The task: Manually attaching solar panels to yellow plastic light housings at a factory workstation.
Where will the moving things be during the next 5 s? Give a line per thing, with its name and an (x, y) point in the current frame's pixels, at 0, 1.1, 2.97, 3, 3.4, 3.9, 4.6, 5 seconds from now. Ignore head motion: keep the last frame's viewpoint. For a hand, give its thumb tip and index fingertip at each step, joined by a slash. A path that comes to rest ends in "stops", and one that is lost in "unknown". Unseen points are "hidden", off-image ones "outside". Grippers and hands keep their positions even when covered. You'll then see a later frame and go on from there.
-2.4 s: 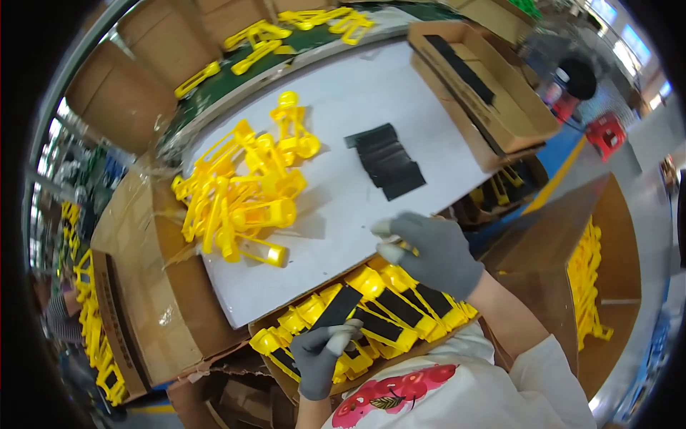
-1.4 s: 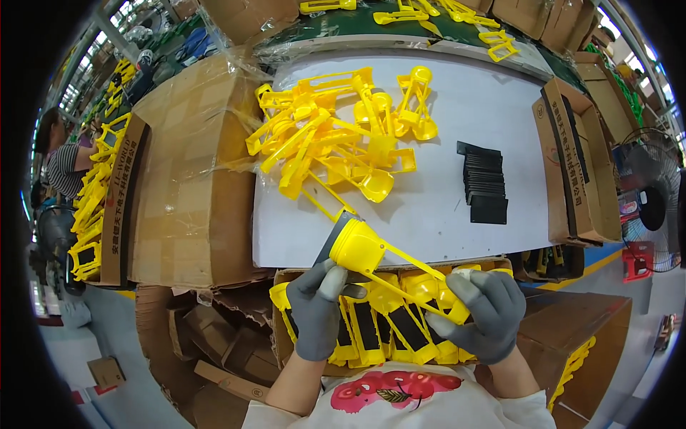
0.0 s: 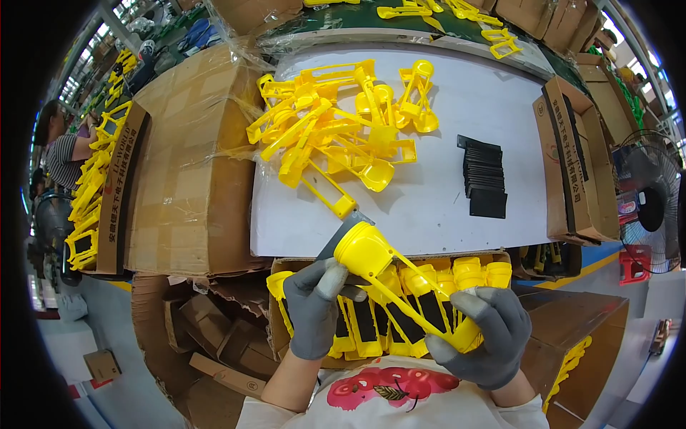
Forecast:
yellow plastic light housing: (405, 285) (360, 277) (393, 294) (393, 295) (395, 299) (401, 308) (407, 307) (409, 303)
yellow plastic light housing: hidden (380, 166) (417, 235) (412, 239) (413, 159) (426, 180) (424, 209) (424, 209)
black rectangular solar panel: (342, 234) (326, 220) (369, 235) (369, 235) (375, 238) (386, 242) stops
left hand: (337, 268)/(352, 256) (294, 258)/(314, 244) (332, 266)/(355, 259) (331, 265)/(354, 259) (329, 265)/(356, 257) (330, 266)/(363, 261) (340, 273)/(370, 267) (341, 270)/(367, 264)
right hand: (432, 336)/(462, 300) (390, 186)/(380, 170) (454, 153)/(442, 178) (449, 156)/(439, 181) (466, 160)/(455, 155) (477, 193)/(475, 182) (470, 231)/(482, 207) (464, 265)/(471, 235)

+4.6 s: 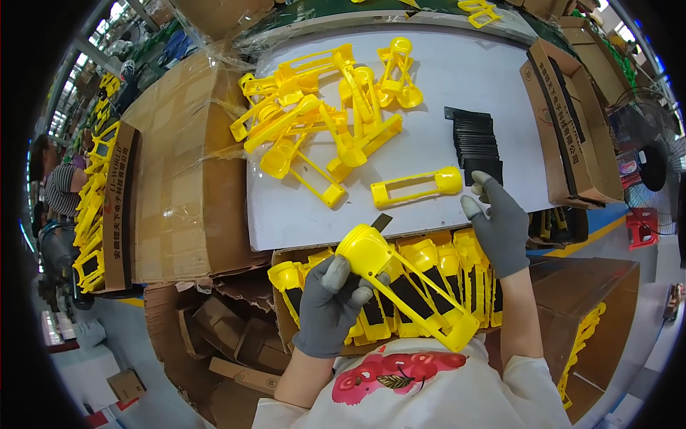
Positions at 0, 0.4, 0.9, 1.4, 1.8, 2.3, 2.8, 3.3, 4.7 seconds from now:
yellow plastic light housing: (406, 285) (409, 281) (414, 286) (421, 311) (423, 331) (436, 330) (435, 313) (575, 323) hidden
black rectangular solar panel: (381, 223) (381, 222) (389, 225) (412, 236) (420, 251) (454, 250) (488, 249) (576, 329) hidden
left hand: (333, 257)/(365, 248) (334, 253)/(362, 245) (337, 258)/(363, 244) (352, 265)/(383, 253) (374, 270)/(404, 269) (392, 282)/(417, 276) (386, 276)/(408, 262) (452, 265)/(452, 251) (417, 243)/(423, 237)
right hand: (465, 202)/(476, 176) (462, 236)/(465, 205) (457, 277)/(460, 239) (455, 252)/(450, 216) (442, 273)/(427, 249) (446, 274)/(438, 253) (496, 267)/(489, 255) (576, 354)/(578, 341) (588, 416)/(593, 414)

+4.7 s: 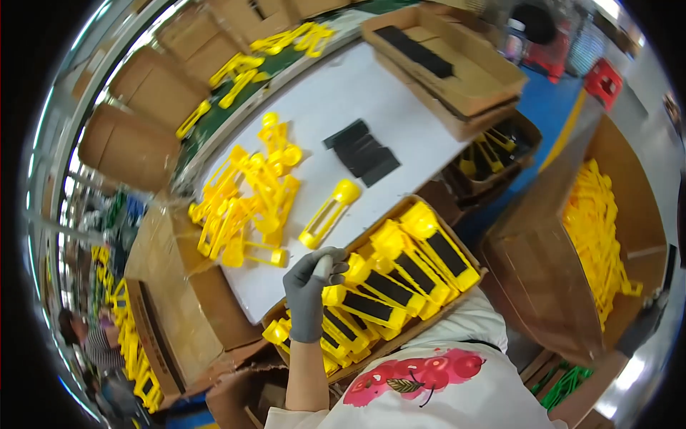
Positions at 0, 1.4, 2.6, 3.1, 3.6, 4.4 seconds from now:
yellow plastic light housing: hidden (232, 200) (333, 226) (348, 228) (348, 234) (345, 236)
black rectangular solar panel: hidden (425, 187) (408, 232) (436, 229) (457, 226) (448, 215)
left hand: (328, 258)/(336, 251) (223, 182)/(227, 172) (315, 217)/(316, 192) (293, 233)/(296, 210) (278, 226)/(298, 215) (289, 243)/(287, 220)
right hand: (655, 295)/(661, 289) (437, 191)/(439, 194) (413, 235)/(418, 230) (431, 241)/(436, 230) (438, 246)/(444, 228) (440, 232)/(432, 222)

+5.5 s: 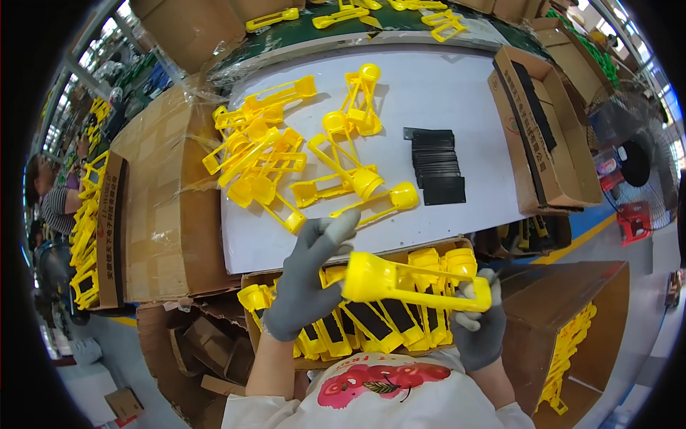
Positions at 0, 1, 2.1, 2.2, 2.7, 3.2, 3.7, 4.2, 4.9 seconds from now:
yellow plastic light housing: (416, 285) (392, 284) (383, 328) (380, 320) (457, 282) (462, 289) stops
yellow plastic light housing: (275, 99) (275, 99) (275, 99) (275, 99) (272, 97) (292, 115) (349, 199) (394, 241) (416, 285)
black rectangular solar panel: hidden (404, 289) (386, 332) (385, 328) (460, 288) (463, 300) stops
black rectangular solar panel: hidden hidden hidden hidden hidden (443, 195) (438, 201) (489, 187) (476, 215)
left hand: (358, 274)/(357, 220) (357, 290)/(369, 276) (370, 323)/(366, 294) (365, 313)/(359, 275) (276, 101)/(269, 89) (318, 117)/(311, 106) (301, 233)/(325, 194) (341, 249)/(371, 226) (384, 302)/(378, 270)
right hand: (491, 276)/(483, 278) (429, 291)/(427, 285) (406, 348)/(421, 333) (409, 355)/(422, 332) (417, 312)/(423, 298) (460, 217)/(462, 208) (441, 209)/(443, 194) (486, 187)/(490, 184) (495, 221)/(485, 220)

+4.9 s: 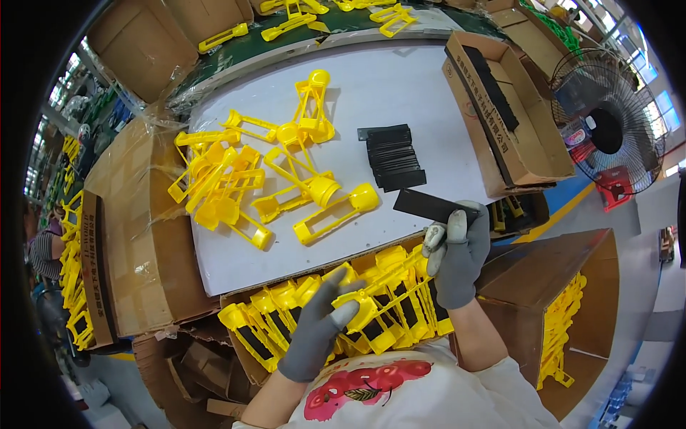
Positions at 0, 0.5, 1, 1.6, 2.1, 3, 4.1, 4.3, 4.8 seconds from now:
yellow plastic light housing: (336, 214) (336, 214) (336, 214) (336, 214) (336, 214) (322, 210) (280, 255) (272, 272) (336, 292)
yellow plastic light housing: (384, 285) (368, 287) (372, 294) (354, 342) (320, 346) hidden hidden hidden hidden
black rectangular solar panel: (433, 208) (392, 287) (385, 294) hidden hidden hidden hidden hidden hidden
black rectangular solar panel: hidden hidden hidden hidden (402, 184) (393, 185) (427, 222) (385, 277) (354, 296)
left hand: (353, 306)/(347, 274) (335, 298)/(339, 280) (351, 305)/(355, 289) (346, 347)/(347, 333) (306, 352)/(305, 336) (356, 205)/(383, 183) (276, 273)/(274, 262) (258, 302)/(253, 282) (311, 304)/(316, 284)
right hand: (456, 211)/(447, 211) (424, 275)/(418, 266) (401, 290)/(405, 280) (390, 330)/(393, 318) (361, 338)/(364, 317) (398, 194)/(398, 178) (437, 216)/(439, 212) (400, 266)/(396, 257) (373, 286)/(375, 274)

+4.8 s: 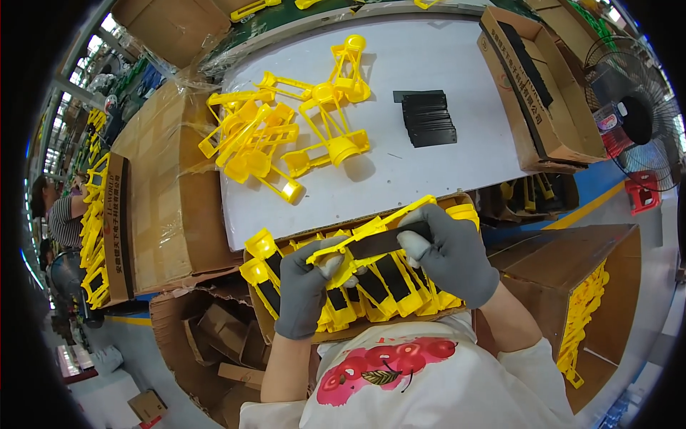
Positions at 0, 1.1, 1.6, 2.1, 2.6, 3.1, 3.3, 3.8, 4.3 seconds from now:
yellow plastic light housing: (367, 238) (272, 287) (295, 255) stops
yellow plastic light housing: (329, 131) (329, 131) (329, 131) (329, 131) (346, 177) (380, 223) (377, 225) (370, 289) (343, 308)
black rectangular solar panel: (386, 241) (278, 289) (299, 261) stops
black rectangular solar panel: hidden hidden (433, 138) (437, 144) (421, 181) (389, 230) (388, 233) hidden hidden
left hand: (338, 255)/(345, 236) (269, 283)/(261, 252) (279, 242)/(263, 216) (344, 180)/(330, 137) (315, 195)/(321, 177) (355, 244)/(364, 227) (364, 246)/(366, 230) (354, 296)/(356, 282) (327, 315)/(326, 303)
right hand: (404, 240)/(407, 228) (385, 303)/(384, 265) (438, 186)/(439, 170) (449, 149)/(450, 135) (431, 184)/(433, 175) (398, 231)/(412, 217) (396, 235)/(414, 211) (403, 283)/(410, 270) (376, 303)/(387, 290)

